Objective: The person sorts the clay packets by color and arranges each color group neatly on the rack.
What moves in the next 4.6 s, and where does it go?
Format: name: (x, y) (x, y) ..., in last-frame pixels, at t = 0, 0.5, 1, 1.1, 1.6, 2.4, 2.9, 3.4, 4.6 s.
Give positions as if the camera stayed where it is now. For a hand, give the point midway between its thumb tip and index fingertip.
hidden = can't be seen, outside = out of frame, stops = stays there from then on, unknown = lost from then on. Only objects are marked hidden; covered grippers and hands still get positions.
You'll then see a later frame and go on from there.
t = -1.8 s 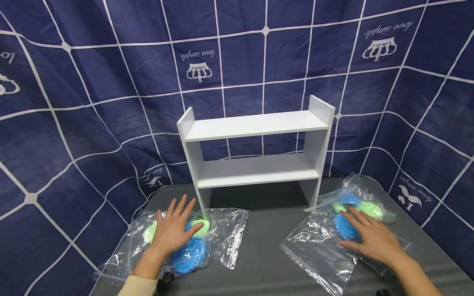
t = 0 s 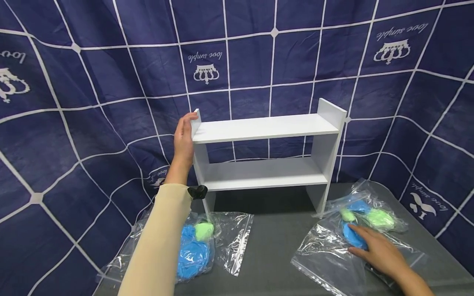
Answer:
clear bag of blue clay: (353, 235) (354, 234) (350, 226) (349, 223) (339, 201) (337, 132) (316, 110) (311, 111) (306, 122)
right hand: (350, 239) (351, 238) (348, 231) (347, 229) (338, 207) (334, 133) (319, 107) (312, 106) (317, 107)

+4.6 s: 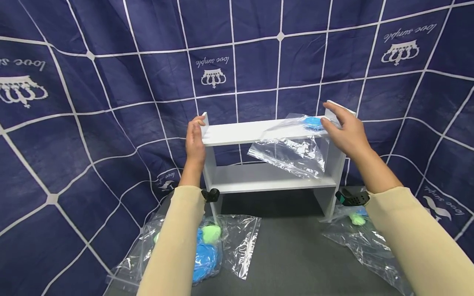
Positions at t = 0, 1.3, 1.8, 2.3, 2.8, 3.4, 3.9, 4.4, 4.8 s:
right hand: (324, 109) (377, 140) (389, 165) (384, 184) (372, 199) (367, 207) (367, 211) (363, 210) (363, 209)

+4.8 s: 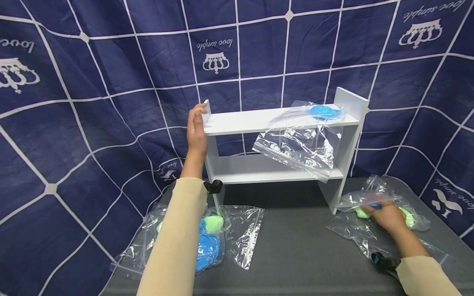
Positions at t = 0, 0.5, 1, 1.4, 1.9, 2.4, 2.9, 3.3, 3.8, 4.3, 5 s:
clear bag of blue clay: (373, 203) (378, 200) (384, 190) (397, 169) (417, 126) (388, 87) (333, 81) (310, 90) (298, 99) (292, 109) (296, 108)
right hand: (369, 203) (373, 200) (383, 188) (403, 163) (425, 121) (394, 87) (333, 75) (307, 81) (292, 99) (285, 106) (312, 90)

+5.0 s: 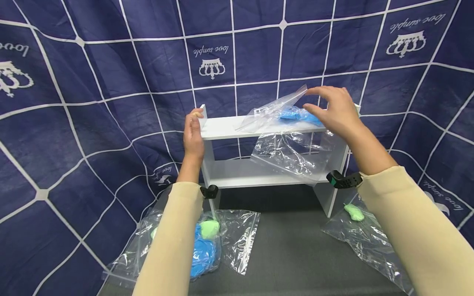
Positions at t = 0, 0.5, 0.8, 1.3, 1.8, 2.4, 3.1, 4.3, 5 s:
left hand: (193, 118) (194, 118) (193, 117) (193, 115) (189, 118) (190, 163) (195, 241) (197, 265) (197, 259)
right hand: (307, 96) (351, 93) (348, 103) stops

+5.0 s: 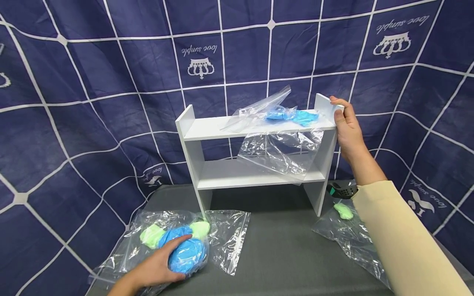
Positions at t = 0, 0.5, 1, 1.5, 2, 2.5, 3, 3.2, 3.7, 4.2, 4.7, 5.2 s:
clear bag of round blue clay: (187, 256) (185, 223) (184, 183) (188, 133) (198, 89) (220, 85) (237, 102) (246, 105) (253, 113) stops
left hand: (185, 259) (181, 225) (176, 183) (179, 135) (187, 92) (213, 86) (231, 99) (240, 102) (248, 109) (240, 98) (231, 105) (218, 122)

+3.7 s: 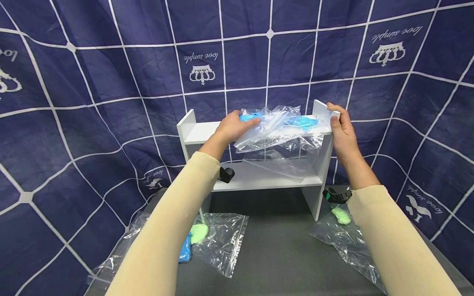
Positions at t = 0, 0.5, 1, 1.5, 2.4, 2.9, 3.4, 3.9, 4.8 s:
clear bag of squarish blue clay: (185, 248) (185, 248) (185, 248) (185, 248) (185, 248) (185, 248) (185, 248) (186, 228) (187, 230)
left hand: (247, 114) (239, 103) (230, 110) (217, 126) (182, 186) (173, 212) (175, 233) (180, 246) (182, 245)

